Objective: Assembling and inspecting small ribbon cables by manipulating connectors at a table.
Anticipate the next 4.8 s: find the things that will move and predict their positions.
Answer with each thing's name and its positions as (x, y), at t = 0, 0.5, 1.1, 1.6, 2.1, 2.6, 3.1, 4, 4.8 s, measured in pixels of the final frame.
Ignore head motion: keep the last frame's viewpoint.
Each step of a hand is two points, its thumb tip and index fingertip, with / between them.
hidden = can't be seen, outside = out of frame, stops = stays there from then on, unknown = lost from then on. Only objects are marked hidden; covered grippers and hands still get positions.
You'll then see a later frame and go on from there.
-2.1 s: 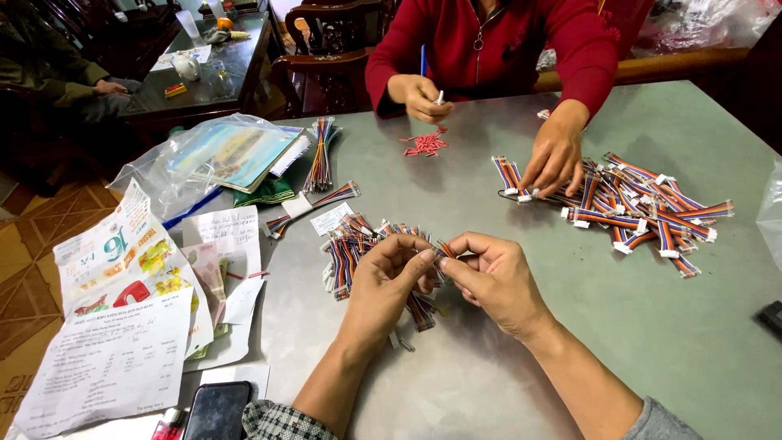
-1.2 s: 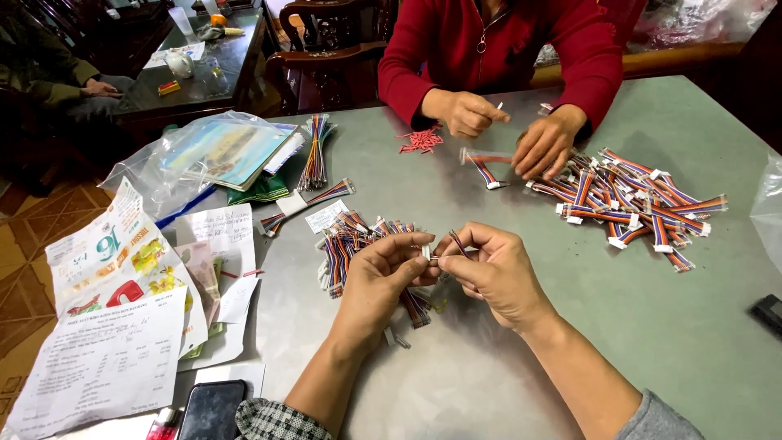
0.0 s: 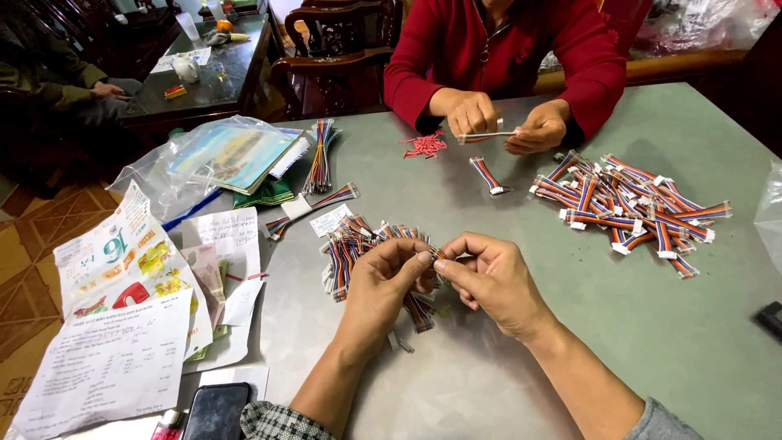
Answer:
multicolored ribbon cable: (441, 254) (445, 254) (457, 251) (446, 256) stops

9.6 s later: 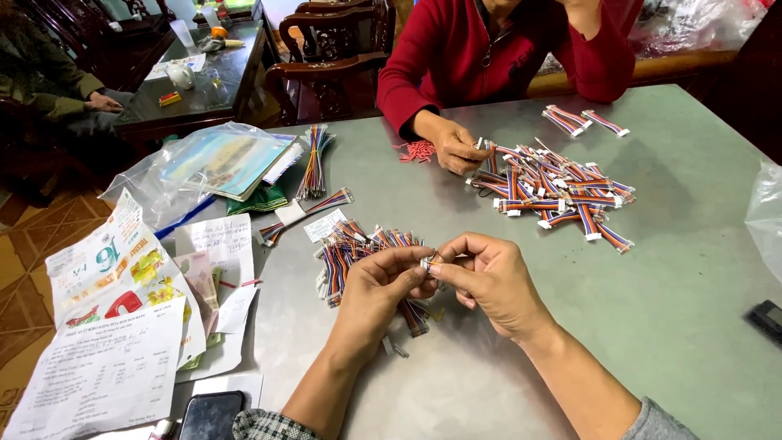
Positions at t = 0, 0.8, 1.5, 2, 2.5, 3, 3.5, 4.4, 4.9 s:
multicolored ribbon cable: (436, 262) (435, 267) (434, 266) (433, 264) (434, 266) (434, 267) (431, 268) (433, 269) (494, 269)
small white connector: (425, 263) (425, 265) (425, 263) (425, 263) (425, 265) (426, 265) (425, 265) (430, 266) (490, 287)
left hand: (424, 272)/(429, 252) (425, 271)/(429, 254) (423, 271)/(428, 252) (423, 270)/(428, 253) (425, 272)/(430, 255) (427, 273)/(432, 255) (424, 271)/(432, 255) (428, 274)/(434, 256) (368, 255)/(383, 245)
right hand: (432, 270)/(437, 268) (438, 270)/(445, 269) (432, 269)/(441, 270) (436, 268)/(439, 267) (435, 269)/(439, 271) (439, 274)/(442, 275) (435, 277)/(440, 276) (438, 274)/(440, 267) (473, 267)/(475, 256)

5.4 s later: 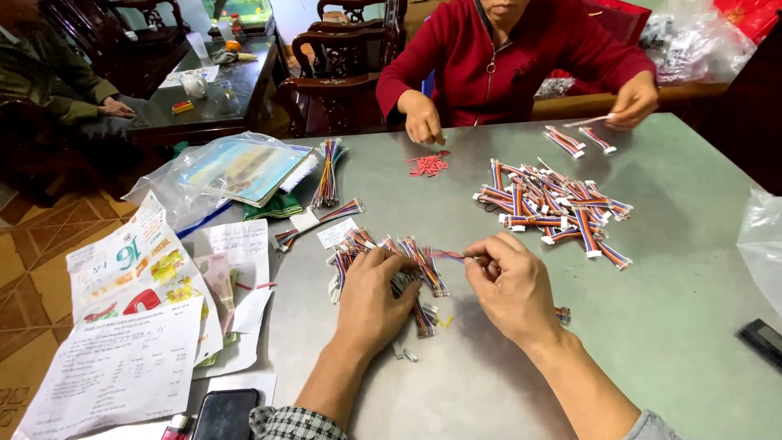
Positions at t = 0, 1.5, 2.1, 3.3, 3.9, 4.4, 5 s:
multicolored ribbon cable: (450, 255) (432, 289) (452, 275) (458, 261) (455, 264) (446, 266) (444, 268)
left hand: (416, 283)/(414, 266) (400, 256)/(414, 290) (399, 281)/(410, 283) (429, 275)/(427, 264) (424, 269)/(433, 256) stops
right hand: (470, 264)/(466, 258) (427, 294)/(426, 295) (444, 271)/(439, 269) (451, 280)/(445, 273) (444, 276)/(451, 277) (438, 279)/(437, 276) (438, 276)/(437, 283)

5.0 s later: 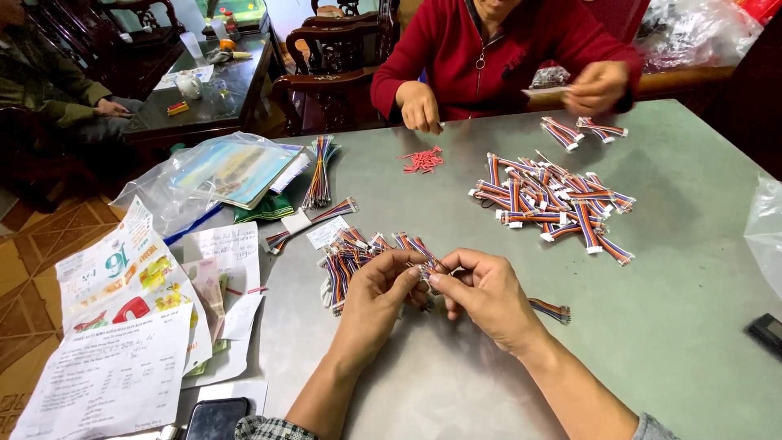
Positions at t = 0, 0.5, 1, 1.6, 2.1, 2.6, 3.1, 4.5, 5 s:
left hand: (419, 268)/(429, 261) (424, 270)/(427, 274) (427, 278)/(431, 260) (424, 281)/(431, 264) (425, 269)/(427, 277) (427, 279)/(430, 261) (426, 281)/(431, 264) stops

